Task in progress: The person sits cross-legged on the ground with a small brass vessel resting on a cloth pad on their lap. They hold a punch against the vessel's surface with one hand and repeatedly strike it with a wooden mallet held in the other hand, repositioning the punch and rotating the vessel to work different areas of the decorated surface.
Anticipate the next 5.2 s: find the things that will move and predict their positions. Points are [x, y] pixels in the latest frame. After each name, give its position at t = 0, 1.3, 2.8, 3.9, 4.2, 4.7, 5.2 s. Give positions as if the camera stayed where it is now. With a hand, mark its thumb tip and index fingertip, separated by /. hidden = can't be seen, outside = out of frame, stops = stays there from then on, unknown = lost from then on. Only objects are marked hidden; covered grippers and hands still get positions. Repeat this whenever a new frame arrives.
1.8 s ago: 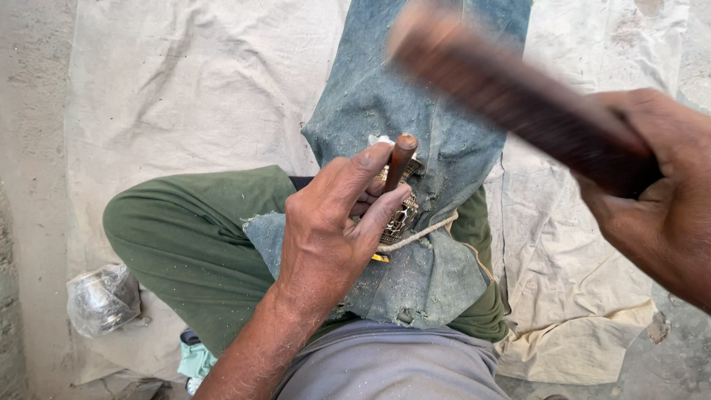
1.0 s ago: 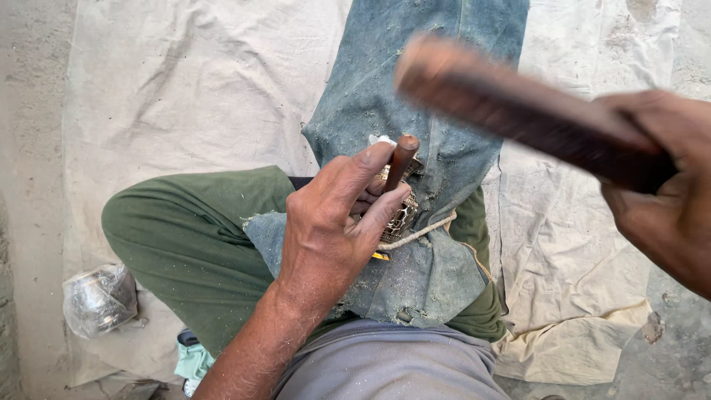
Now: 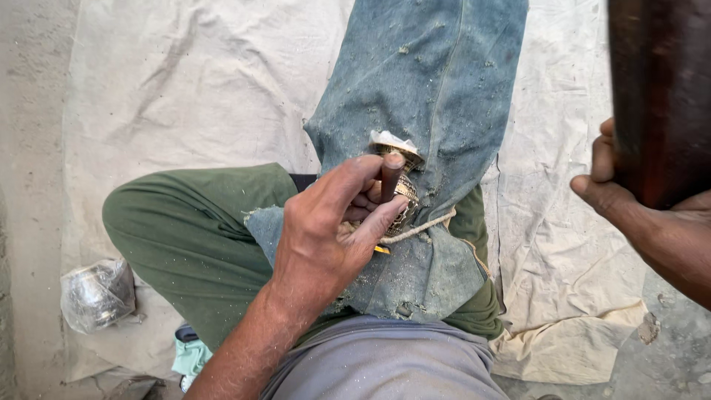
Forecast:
dark wooden mallet stick: [663, 106] [654, 119] [529, 142] [445, 213] [445, 229] [449, 234] [581, 224]
slim brown punch: [390, 183] [376, 181] [383, 186] [322, 184] [321, 179] [318, 177] [402, 185]
engraved black and brass vessel: [403, 194] [403, 194] [403, 194] [372, 195] [368, 194] [370, 195] [392, 196]
left hand: [402, 202]/[391, 163] [391, 199]/[378, 159] [389, 210]/[392, 163] [329, 201]/[325, 159] [325, 196]/[324, 156] [331, 204]/[324, 161] [403, 209]/[412, 164]
right hand: [593, 191]/[591, 178] [543, 206]/[572, 134] [526, 210]/[531, 131] [405, 251]/[418, 208] [402, 259]/[414, 226] [408, 259]/[422, 226] [489, 275]/[508, 238]

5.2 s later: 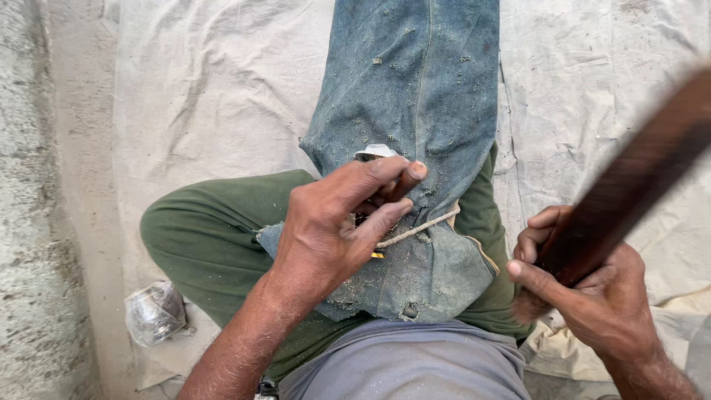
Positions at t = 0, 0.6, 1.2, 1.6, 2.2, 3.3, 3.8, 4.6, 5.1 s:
dark wooden mallet stick: [611, 206] [618, 158] [567, 103] [531, 128] [527, 159] [611, 124] [636, 115] outside [455, 181]
slim brown punch: [402, 188] [363, 183] [376, 189] [382, 189] [389, 187] [399, 189] [360, 195] [359, 204] [350, 206]
left hand: [406, 211]/[409, 166] [383, 201]/[360, 160] [394, 201]/[372, 160] [396, 208]/[381, 159] [400, 208]/[386, 162] [406, 210]/[403, 160] [384, 206]/[355, 172] [387, 207]/[356, 189] [375, 206]/[344, 187]
right hand: [514, 269]/[531, 228] [543, 246]/[558, 213] [583, 169]/[580, 106] [598, 178]/[586, 122] [594, 184]/[583, 137] [605, 181]/[600, 146] [582, 198]/[596, 158] [588, 148]/[560, 48] [570, 206]/[502, 120]

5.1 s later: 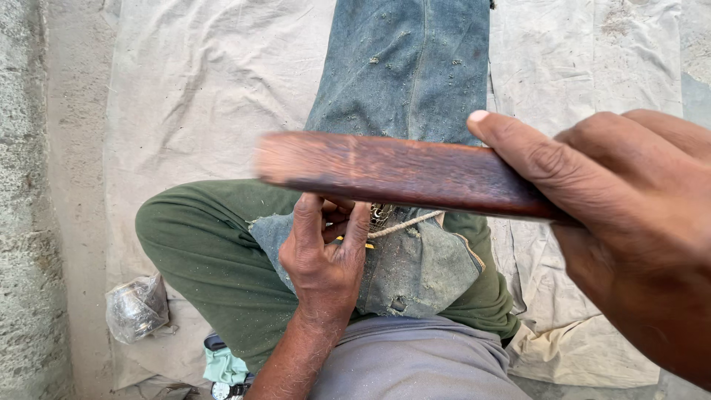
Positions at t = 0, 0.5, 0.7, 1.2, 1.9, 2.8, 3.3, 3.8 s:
dark wooden mallet stick: [444, 178] [436, 148] [436, 149] [506, 177] [519, 186] [528, 173] [570, 140] [622, 137]
slim brown punch: [342, 203] [346, 197] [348, 195] [362, 193] [373, 196] [379, 197] [364, 190] [371, 174]
left hand: [366, 204]/[337, 184] [367, 204]/[339, 175] [368, 203]/[342, 171] [378, 200]/[362, 178] [386, 208]/[375, 163] [386, 210]/[382, 167] [381, 194]/[369, 157] [385, 188]/[366, 143]
right hand: [552, 204]/[490, 118] [543, 209]/[499, 116] [522, 197]/[496, 116] [574, 213]/[535, 130] [572, 216]/[555, 144] [564, 224]/[566, 161] [569, 199]/[590, 133] [553, 204]/[556, 190]

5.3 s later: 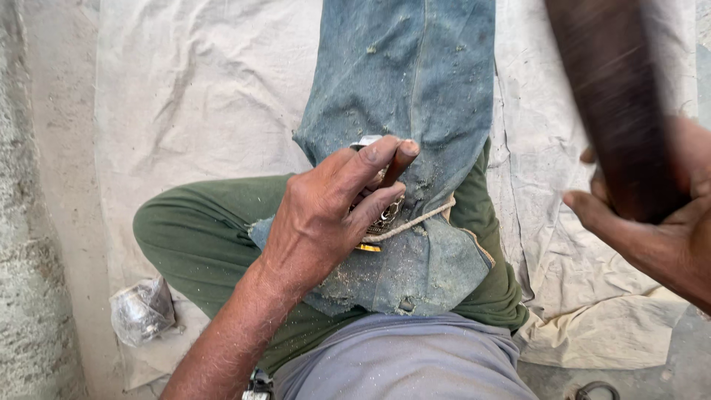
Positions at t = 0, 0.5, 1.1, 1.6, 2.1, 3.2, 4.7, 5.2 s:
dark wooden mallet stick: [622, 122] [549, 183] [625, 148] [565, 186] [662, 195] [625, 226] [650, 280] [551, 281]
slim brown punch: [396, 169] [401, 177] [409, 176] [413, 178] [422, 162] [444, 182] [450, 206] [449, 212]
left hand: [400, 191]/[401, 141] [403, 197]/[410, 141] [408, 199]/[425, 149] [406, 203]/[422, 150] [420, 193]/[433, 144] [428, 210]/[466, 169] [444, 215]/[458, 200] [432, 226]/[470, 205]
right hand: [564, 193]/[586, 161] [571, 215]/[594, 186] [578, 224]/[598, 217] [590, 239]/[619, 220] [574, 249]/[612, 201] [530, 288]/[556, 265] [536, 312]/[559, 306] [533, 315]/[558, 304]

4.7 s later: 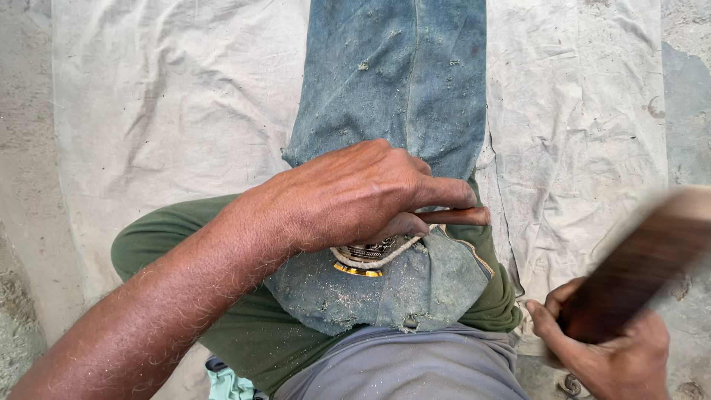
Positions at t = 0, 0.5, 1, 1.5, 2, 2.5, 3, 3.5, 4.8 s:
dark wooden mallet stick: [633, 272] [541, 276] [590, 288] [612, 315] [585, 255] [505, 237] [564, 246] [511, 257] [517, 270]
slim brown punch: [447, 217] [446, 223] [443, 226] [446, 230] [431, 187] [435, 200] [438, 204] [442, 212] [441, 222]
left hand: [442, 227]/[454, 210] [431, 238]/[467, 216] [421, 246]/[471, 213] [422, 247]/[467, 220] [416, 217]/[429, 177] [421, 216]/[449, 187] [432, 219]/[443, 194] [461, 222]/[440, 206] [429, 240]/[461, 212]
right hand: [529, 309]/[550, 302] [525, 310]/[548, 298] [517, 322]/[540, 306] [500, 311]/[529, 300] [499, 291]/[518, 273] [489, 280]/[505, 262] [494, 283]/[510, 271] [490, 293]/[505, 280] [480, 298]/[496, 297]

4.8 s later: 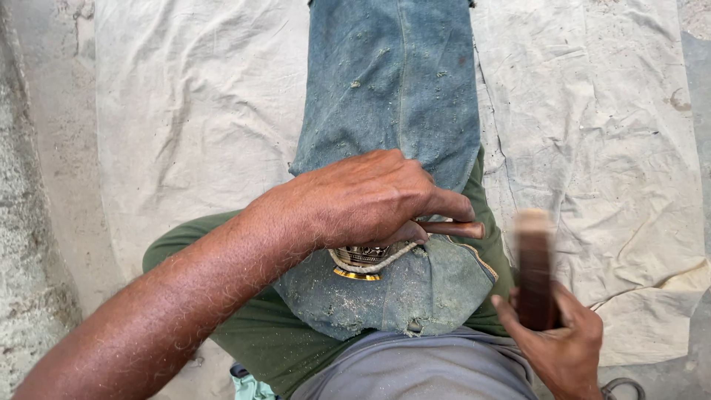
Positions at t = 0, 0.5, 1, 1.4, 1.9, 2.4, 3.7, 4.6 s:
dark wooden mallet stick: [535, 276] [619, 298] [628, 234] [663, 173] [623, 129] [534, 147] [522, 103] [679, 38]
slim brown punch: [446, 228] [447, 216] [412, 170] [423, 186] [410, 196] [391, 183] [361, 200] [383, 188]
left hand: [434, 246]/[466, 216] [446, 229]/[449, 209] [411, 207]/[416, 153] [417, 217]/[435, 168] [406, 224]/[421, 172] [397, 210]/[390, 158] [384, 217]/[358, 181] [398, 211]/[383, 165]
right hand: [498, 305]/[515, 304] [516, 288]/[535, 283] [545, 263]/[573, 249] [574, 216]/[581, 188] [578, 203]/[594, 167] [606, 175]/[581, 139] [607, 142]/[592, 109] [598, 131]/[607, 107]

